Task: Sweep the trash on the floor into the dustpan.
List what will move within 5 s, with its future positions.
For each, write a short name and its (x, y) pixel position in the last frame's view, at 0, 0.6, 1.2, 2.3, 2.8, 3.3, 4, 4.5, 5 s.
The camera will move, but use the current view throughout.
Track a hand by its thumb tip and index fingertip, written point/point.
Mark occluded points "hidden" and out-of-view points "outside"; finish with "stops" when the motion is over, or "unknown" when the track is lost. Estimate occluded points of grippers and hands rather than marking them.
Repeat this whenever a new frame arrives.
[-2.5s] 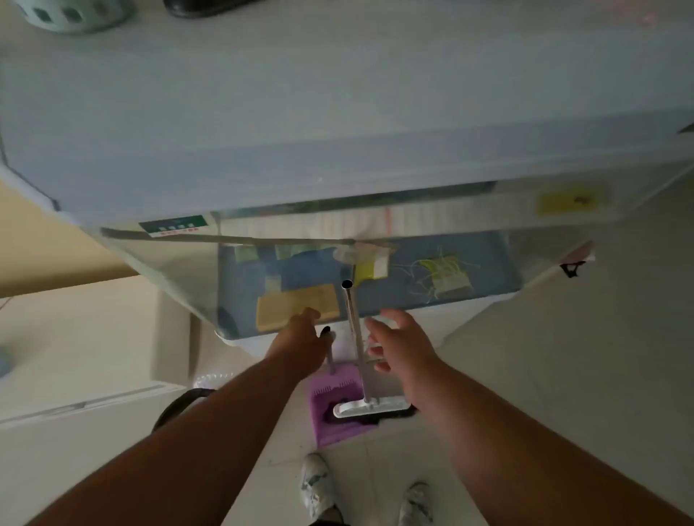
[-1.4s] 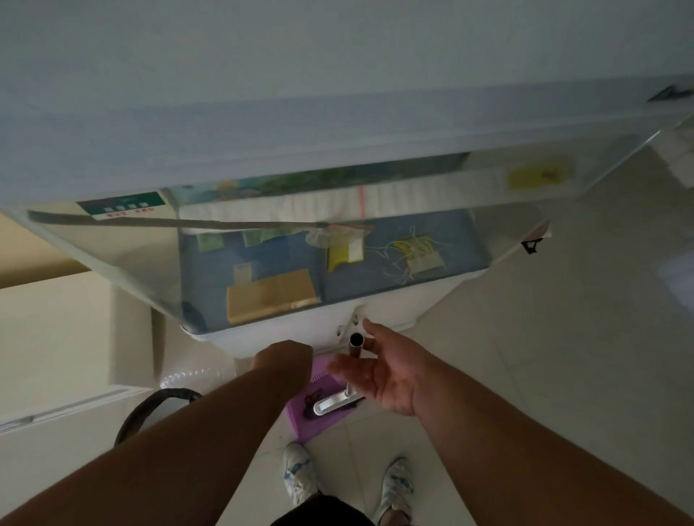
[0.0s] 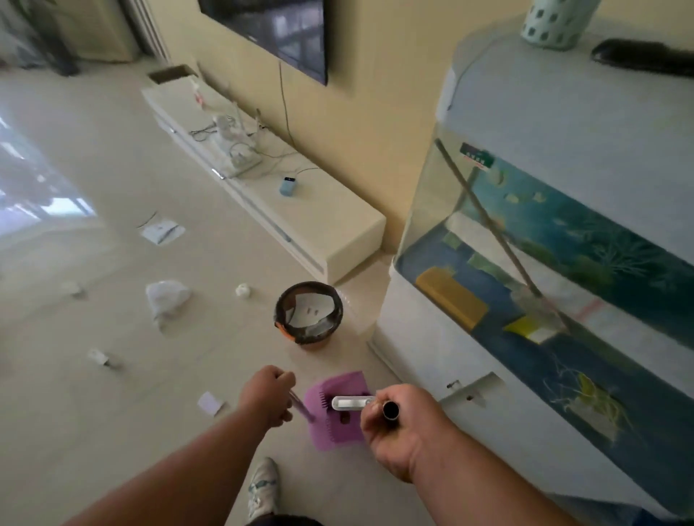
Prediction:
broom with white head and metal handle: (356, 402) (147, 428) (19, 380) (27, 403) outside outside outside outside outside
pink long-handled dustpan: (336, 412) (136, 451) outside outside outside outside outside outside outside
small white paper slip: (210, 403) (210, 403) hidden hidden (163, 428) (149, 419) (65, 402) (70, 392) (87, 385)
small white carton: (100, 357) (100, 357) (100, 357) (100, 357) (100, 357) (100, 357) (100, 357) (100, 357) (85, 372)
left hand: (286, 385)/(287, 395) (112, 445)/(106, 458) outside outside outside outside outside outside outside
right hand: (374, 404)/(375, 392) (184, 449)/(192, 444) (81, 411)/(64, 414) (92, 417)/(78, 429) (70, 399)/(65, 402) (29, 380)/(15, 388) (8, 299)/(1, 303) outside outside

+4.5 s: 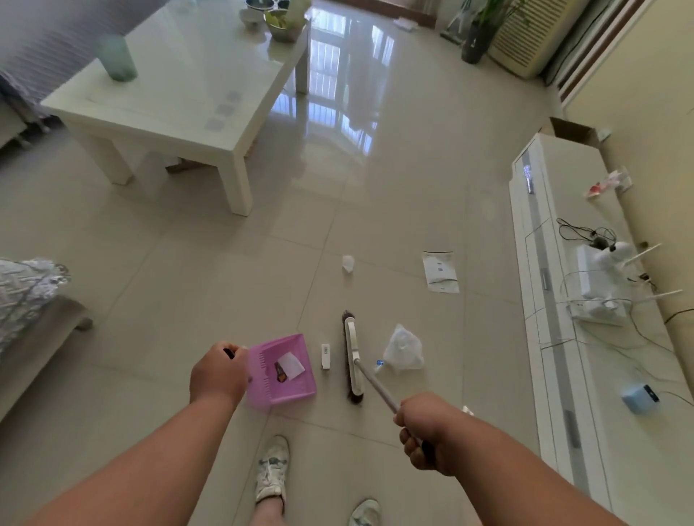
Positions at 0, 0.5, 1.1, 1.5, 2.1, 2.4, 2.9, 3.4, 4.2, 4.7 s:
broom with white head and metal handle: (356, 359) (291, 323) (293, 297) (334, 257) (393, 204) (387, 188) (344, 165) (390, 154) (496, 184) (469, 183)
pink long-handled dustpan: (280, 371) (273, 345) (271, 335) (281, 293) (324, 207) (330, 199) (329, 187) (341, 172) (434, 187) (442, 192)
small white paper slip: (291, 365) (284, 340) (282, 331) (290, 289) (333, 204) (336, 197) (343, 186) (349, 175) (440, 186) hidden
small white carton: (325, 356) (309, 358) (289, 360) (289, 326) (302, 259) (307, 262) (318, 263) (329, 250) (391, 252) (387, 255)
small translucent plastic cup: (348, 264) (348, 264) (348, 264) (348, 264) (348, 264) (348, 264) (351, 229) (356, 169) (448, 183) hidden
flat white plastic packet: (440, 272) (440, 272) (440, 272) (440, 272) (440, 272) (440, 272) (440, 272) (440, 272) (440, 272) (459, 186)
left hand: (241, 353)/(244, 361) (247, 324)/(250, 331) (240, 318)/(243, 323) (245, 271)/(249, 276) (294, 188)/(296, 195) (307, 176)/(308, 184) (310, 171)/(313, 176) (317, 157)/(319, 161) (420, 165)/(421, 172) (430, 169)/(434, 174)
right hand: (406, 428)/(403, 421) (343, 398)/(329, 389) (352, 360)/(344, 354) (383, 320)/(377, 320) (436, 238)/(431, 240) (424, 217)/(417, 219) (385, 199)/(376, 195) (444, 187)/(438, 185) (527, 213)/(519, 213) (504, 213)/(494, 216)

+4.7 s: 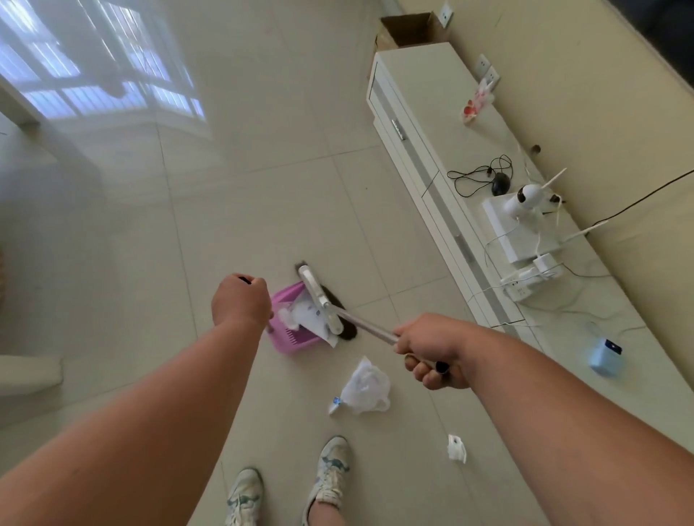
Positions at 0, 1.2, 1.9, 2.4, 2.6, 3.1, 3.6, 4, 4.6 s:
broom with white head and metal handle: (325, 304) (369, 411) (290, 420) (317, 428) (344, 434) (354, 466) (459, 514) outside outside
pink long-handled dustpan: (294, 321) (232, 406) (252, 423) (262, 422) (276, 434) (312, 455) (366, 482) (420, 507) (441, 524)
small white carton: (284, 318) (222, 408) hidden hidden hidden hidden hidden hidden hidden
small translucent plastic cup: hidden (261, 357) (277, 369) (280, 370) (287, 374) (307, 381) (329, 387) (355, 399) (357, 407)
flat white plastic packet: (312, 319) (267, 417) (266, 430) (276, 425) (286, 437) (320, 456) (372, 489) (450, 517) outside
crumpled white plastic bag with blue tip: (365, 388) (365, 388) (309, 389) (319, 381) (334, 381) (338, 386) (369, 391) (398, 406) (401, 423)
small crumpled white paper ball: (457, 448) (457, 448) (457, 448) (457, 448) (457, 448) (457, 448) (457, 448) (457, 448) outside
left hand: (253, 291)/(263, 298) (187, 357)/(192, 371) (219, 382)/(222, 393) (221, 383)/(227, 390) (238, 387)/(246, 394) (280, 400)/(285, 412) (325, 420)/(334, 431) (378, 449)/(384, 462) (411, 470)/(417, 475)
right hand: (405, 350)/(391, 344) outside/(422, 513) outside/(352, 504) outside/(381, 521) outside outside outside outside outside

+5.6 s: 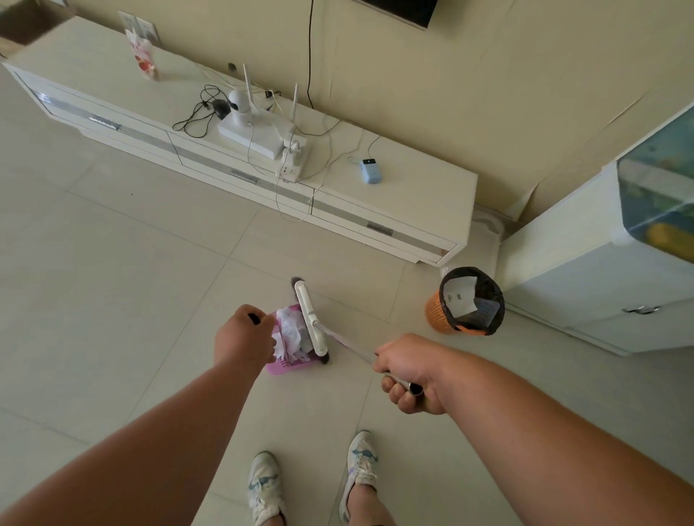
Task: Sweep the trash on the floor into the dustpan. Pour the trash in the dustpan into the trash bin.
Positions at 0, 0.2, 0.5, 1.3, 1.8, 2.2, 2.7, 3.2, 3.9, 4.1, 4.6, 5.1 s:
broom with white head and metal handle: (312, 321) (319, 327) (367, 325) (612, 339) outside outside outside outside outside outside outside outside
pink long-handled dustpan: (291, 344) (293, 346) (328, 339) (530, 331) (634, 327) (668, 326) (686, 318) (665, 320) outside outside outside outside
flat white plastic packet: (293, 339) (297, 342) (333, 333) (549, 336) (665, 335) (692, 337) outside outside outside stops
crumpled white plastic bag with blue tip: (293, 328) (299, 330) (340, 324) (576, 329) outside outside outside outside outside stops
left hand: (264, 323)/(264, 327) (265, 316)/(267, 326) (302, 298)/(306, 306) (518, 275)/(517, 283) (624, 274)/(620, 284) (666, 276)/(660, 285) outside/(683, 278) (683, 268)/(666, 275) outside/(681, 303) outside/(686, 316) outside/(692, 325) outside
right hand: (384, 367)/(373, 365) (401, 383)/(388, 380) (457, 415)/(439, 404) outside/(681, 434) outside outside outside outside outside outside outside outside

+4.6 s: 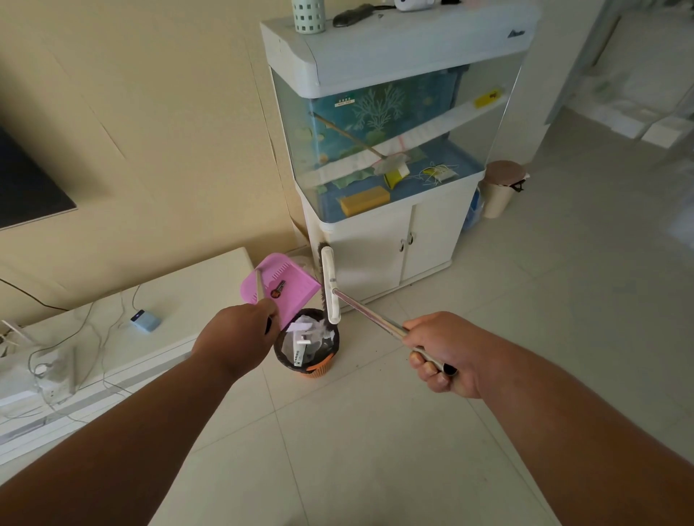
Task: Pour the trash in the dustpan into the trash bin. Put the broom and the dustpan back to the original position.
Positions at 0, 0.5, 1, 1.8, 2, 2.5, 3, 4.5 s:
broom with white head and metal handle: (333, 286) (337, 294) (372, 304) (434, 283) (428, 265) (446, 243) (462, 228) (409, 215)
pink long-handled dustpan: (281, 289) (281, 291) (327, 312) (390, 282) (389, 265) (406, 249) (421, 244) (384, 210)
left hand: (273, 314)/(265, 321) (261, 308)/(257, 316) (288, 287)/(291, 295) (369, 251)/(369, 261) (375, 236)/(374, 245) (395, 226)/(394, 229) (403, 219)/(400, 220) (367, 213)/(360, 210)
right hand: (417, 347)/(403, 341) (423, 356)/(407, 352) (456, 361)/(437, 354) (486, 327)/(482, 323) (474, 301)/(466, 297) (478, 262)/(470, 259) (479, 241)/(475, 234) (427, 211)/(420, 214)

